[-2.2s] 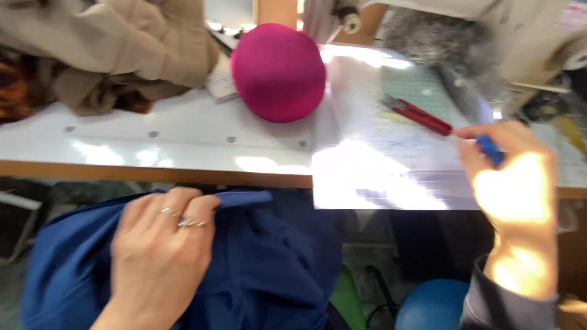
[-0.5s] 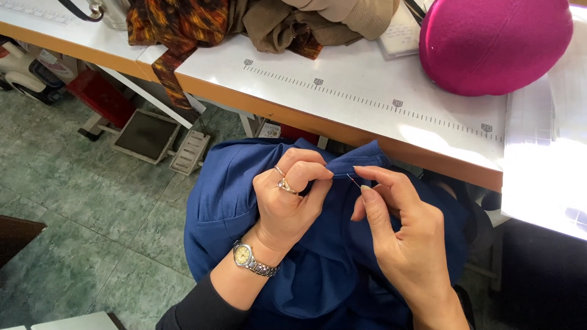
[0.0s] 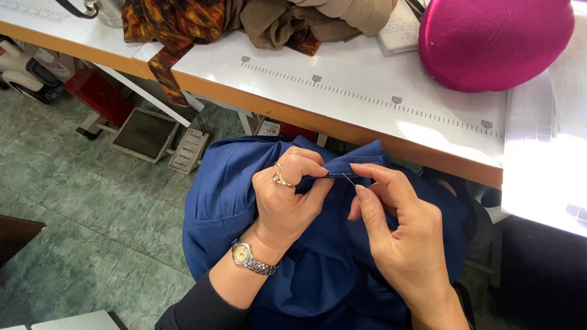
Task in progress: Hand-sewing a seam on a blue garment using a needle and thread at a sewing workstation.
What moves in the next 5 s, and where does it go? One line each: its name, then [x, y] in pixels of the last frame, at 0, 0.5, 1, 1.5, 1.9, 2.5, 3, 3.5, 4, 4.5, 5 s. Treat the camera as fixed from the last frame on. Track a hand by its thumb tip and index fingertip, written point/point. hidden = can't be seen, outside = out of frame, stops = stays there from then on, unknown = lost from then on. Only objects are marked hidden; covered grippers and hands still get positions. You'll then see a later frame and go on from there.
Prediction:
blue garment: [316, 238] [315, 238] [315, 239] [315, 239] [315, 239] [324, 244] stops
blue-handled seam ripper: [362, 190] [359, 190] [358, 188] [356, 186] [379, 184] [418, 180] [391, 177] [379, 181] [376, 179] [370, 176] [384, 185]
left hand: [328, 168]/[319, 172] [326, 169]/[318, 173] [332, 169]/[319, 176] [335, 172]/[322, 176] [336, 172]/[325, 181] [362, 159]/[360, 168] [347, 157]/[344, 167] [348, 160]/[344, 167] [347, 160]/[343, 167] [348, 163]/[348, 162] [349, 167]/[351, 167]
right hand: [359, 192]/[352, 171] [357, 194]/[350, 170] [356, 188]/[353, 165] [352, 187]/[348, 165] [397, 164]/[375, 165] [391, 162]/[385, 152] [392, 177]/[378, 159] [378, 182]/[369, 162] [375, 180]/[368, 160] [371, 176]/[363, 157] [409, 157]/[382, 160]

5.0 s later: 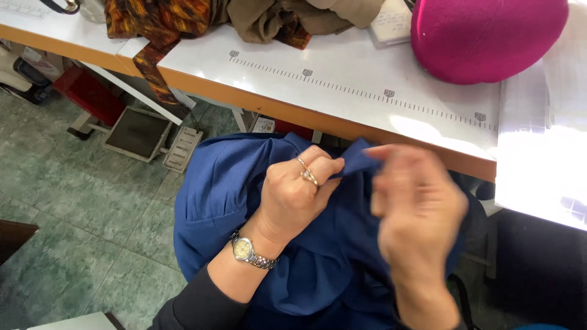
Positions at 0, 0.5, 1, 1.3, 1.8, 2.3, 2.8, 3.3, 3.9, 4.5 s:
blue garment: [316, 238] [315, 242] [314, 242] [315, 240] [331, 218] [328, 223] [323, 226] [328, 232] [300, 252] [295, 247]
blue-handled seam ripper: [374, 182] [388, 191] [371, 174] [507, 214] outside outside outside outside [418, 184] [399, 166]
left hand: [339, 165]/[341, 164] [340, 165]/[342, 165] [344, 166]/[331, 173] [341, 172]/[333, 170] [348, 169]/[338, 165] [350, 169]/[352, 166] [353, 170]/[349, 165] [356, 166]/[361, 155] [343, 178]/[354, 170] [336, 157]/[345, 158]
right hand: [398, 153]/[371, 156] [353, 180]/[354, 168] [353, 169]/[354, 167] [466, 202]/[462, 209] outside outside outside outside [388, 166]/[382, 157] [367, 156]/[364, 144]

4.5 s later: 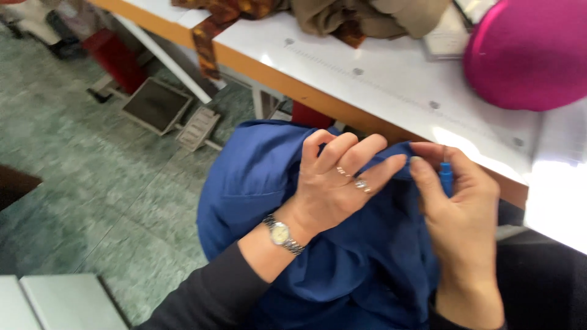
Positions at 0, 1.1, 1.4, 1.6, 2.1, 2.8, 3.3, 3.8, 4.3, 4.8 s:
blue garment: [330, 237] [344, 232] stops
blue-handled seam ripper: [446, 176] [426, 194] [424, 194] [422, 195] [420, 194] [417, 181] [418, 186] [420, 191] [416, 194] [414, 192]
left hand: [391, 156]/[400, 158] [391, 165]/[397, 173] [385, 168]/[393, 172] [387, 169]/[392, 172] [388, 168]/[394, 172] [390, 169]/[393, 173] [398, 167]/[399, 175] [389, 161]/[395, 170] [389, 163]/[393, 169] [384, 165]/[391, 170]
right hand: [415, 161]/[412, 149] [426, 196]/[416, 174] [422, 197]/[415, 174] [422, 198]/[414, 174] [418, 197]/[412, 174] [419, 182]/[408, 169] [443, 179]/[427, 171] [420, 192]/[413, 174] [414, 194]/[409, 176] [411, 193]/[411, 174]

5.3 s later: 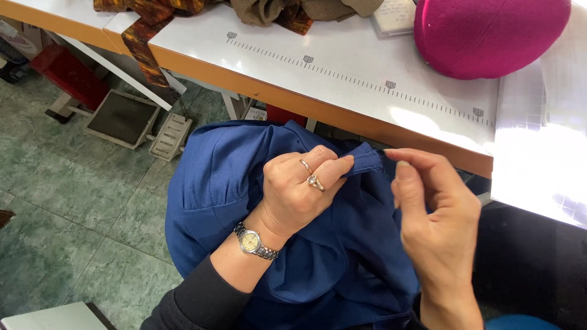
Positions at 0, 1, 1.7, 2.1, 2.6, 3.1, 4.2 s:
blue-handled seam ripper: [400, 165] outside [408, 173] [397, 168] [385, 178] [381, 177] [389, 173]
left hand: [342, 157]/[350, 160] [344, 161]/[351, 166] [355, 168]/[358, 161] [340, 156]/[358, 164] [342, 158]/[354, 168] [344, 157]/[350, 169] [349, 161]/[348, 170]
right hand: [402, 166]/[388, 157] [574, 142]/outside [377, 166]/[376, 173] [398, 167]/[382, 158] [383, 181]/[370, 166] [380, 181]/[368, 165] [387, 175]/[377, 163]

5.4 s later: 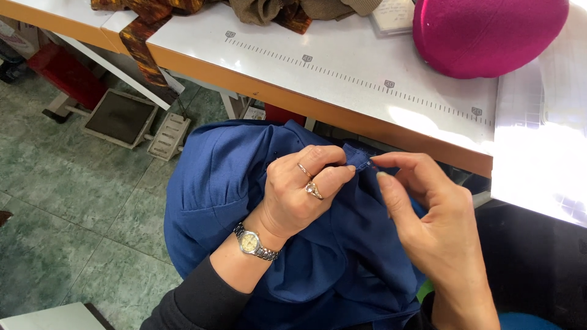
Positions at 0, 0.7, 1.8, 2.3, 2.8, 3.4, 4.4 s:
blue garment: [303, 232] [302, 231] [302, 233] [301, 234] [302, 234] [302, 235] [326, 214]
blue-handled seam ripper: [382, 176] [376, 178] [384, 177] [378, 176] [414, 185] [393, 180] outside
right hand: [382, 180]/[375, 167] [376, 179]/[369, 167] [383, 180]/[372, 165] [375, 178]/[368, 164] [386, 171]/[387, 157] [367, 170]/[376, 170] outside

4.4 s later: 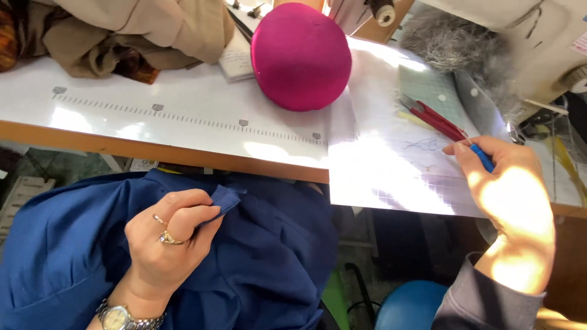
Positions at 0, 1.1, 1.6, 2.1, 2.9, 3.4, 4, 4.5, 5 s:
blue garment: [197, 257] outside outside outside [135, 326] [131, 326] outside [118, 326] [138, 291]
blue-handled seam ripper: [481, 156] [263, 217] [264, 206] [266, 199] [258, 209] [201, 243] [186, 223] [266, 182] [435, 136]
left hand: [219, 203]/[211, 212] [176, 240]/[175, 225] [174, 260]/[170, 245] [124, 297]/[125, 280] [112, 246]/[117, 260] [121, 249]/[113, 265] [115, 250]/[104, 274] [118, 249]/[113, 265] [140, 250]/[139, 255]
right hand: [458, 147]/[448, 155] [211, 226]/[216, 229] [223, 205]/[223, 209] [229, 195]/[232, 196] [239, 202]/[213, 213] [166, 244]/[160, 233] [157, 220]/[164, 225] [236, 182]/[249, 195] [411, 134]/[409, 144]

